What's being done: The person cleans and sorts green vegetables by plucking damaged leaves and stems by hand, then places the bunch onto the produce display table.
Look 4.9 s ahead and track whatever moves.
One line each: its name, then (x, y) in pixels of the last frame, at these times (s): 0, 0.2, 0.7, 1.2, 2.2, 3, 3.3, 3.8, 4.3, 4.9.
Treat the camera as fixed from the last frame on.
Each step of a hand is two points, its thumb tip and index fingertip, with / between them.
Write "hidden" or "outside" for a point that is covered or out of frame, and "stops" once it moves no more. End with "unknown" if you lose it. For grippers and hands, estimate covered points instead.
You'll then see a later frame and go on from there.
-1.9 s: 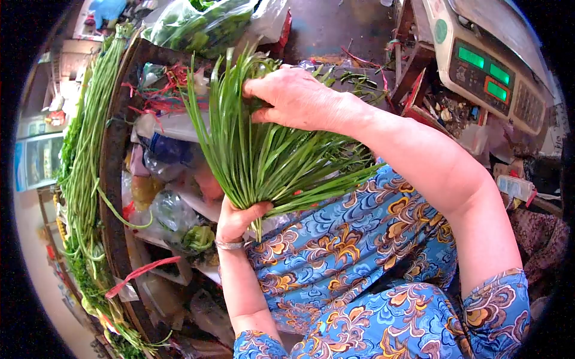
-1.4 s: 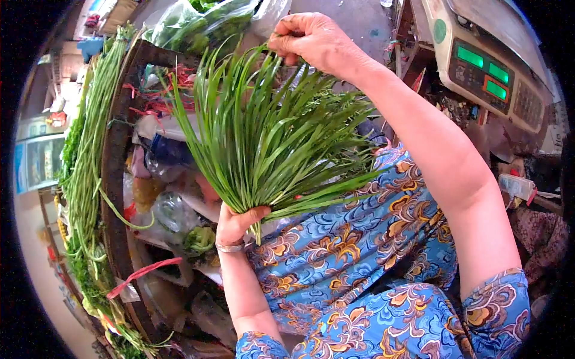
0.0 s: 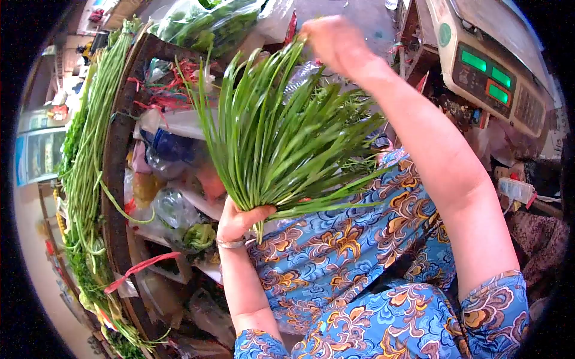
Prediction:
bunch of green garlic chives: (270, 148) (266, 146) (272, 146) (263, 140) (265, 139) (262, 140) (249, 136) (239, 134) stops
small chive leaf pieces: (303, 38) (309, 24) hidden hidden hidden hidden hidden (284, 49) (287, 46) (290, 43)
left hand: (271, 210)/(266, 183) (268, 209)/(262, 184) (272, 205)/(268, 181) (266, 200)/(258, 176) (268, 201)/(261, 178) (263, 203)/(254, 179) (253, 199)/(244, 177) (243, 191)/(234, 171) (249, 188)/(241, 166) (245, 189)/(240, 172)
right hand: (311, 39)/(307, 35) (313, 20)/(315, 18) (264, 76)/(269, 79) (266, 73)/(259, 71) (269, 46)/(268, 50) (268, 75)/(273, 68) (287, 38)/(289, 42) (278, 41)/(279, 48) (264, 109)/(251, 91) (288, 28)/(287, 25)

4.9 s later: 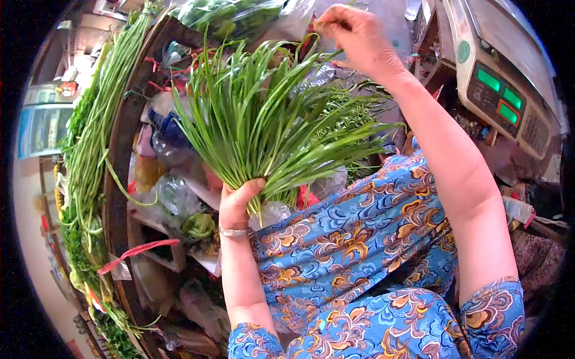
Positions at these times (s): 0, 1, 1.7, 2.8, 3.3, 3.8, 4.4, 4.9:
bunch of green garlic chives: (256, 126) (186, 120) (222, 162) (77, 310) (106, 302) (111, 299) stops
small chive leaf pieces: (320, 40) hidden hidden hidden hidden hidden hidden (251, 130)
left hand: (257, 180)/(253, 164) (205, 181)/(209, 151) (251, 245)/(240, 201) (99, 313)/(98, 316) (110, 311)/(110, 321) (97, 310)/(98, 310) (143, 281)/(136, 276) (243, 237)/(240, 227)
right hand: (320, 26)/(318, 23) (321, 108)/(299, 95) (275, 66)/(255, 69) (263, 171)/(255, 160) (264, 172)/(256, 163) (256, 167)/(250, 161) (253, 138)/(241, 136) (247, 119)/(253, 117)

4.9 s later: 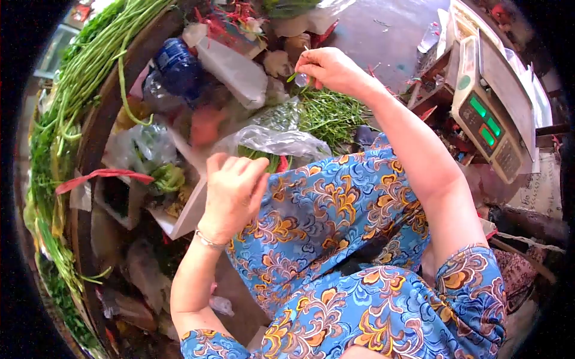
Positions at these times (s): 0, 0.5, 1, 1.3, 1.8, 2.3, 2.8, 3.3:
clump of green vegetable trimmings: (329, 117) (329, 117) (329, 117) (318, 129) (321, 136) (306, 109) (332, 8) outside
clear plastic bag of chives: (274, 144) (277, 130) (270, 143) (275, 134) (291, 113) (278, 94) stops
left hand: (263, 177)/(266, 163) (288, 133)/(300, 114) (271, 167)/(269, 170) (266, 159)/(267, 162) (273, 158)/(281, 157) (246, 163)/(254, 147) (221, 120)/(224, 105) (223, 94)/(223, 92)
right hand: (301, 67)/(303, 69) (321, 91)/(324, 78) (317, 113)/(324, 89) (323, 146)/(314, 117) (323, 139)/(315, 130) (322, 112)/(320, 104) (357, 9)/(352, 0) outside

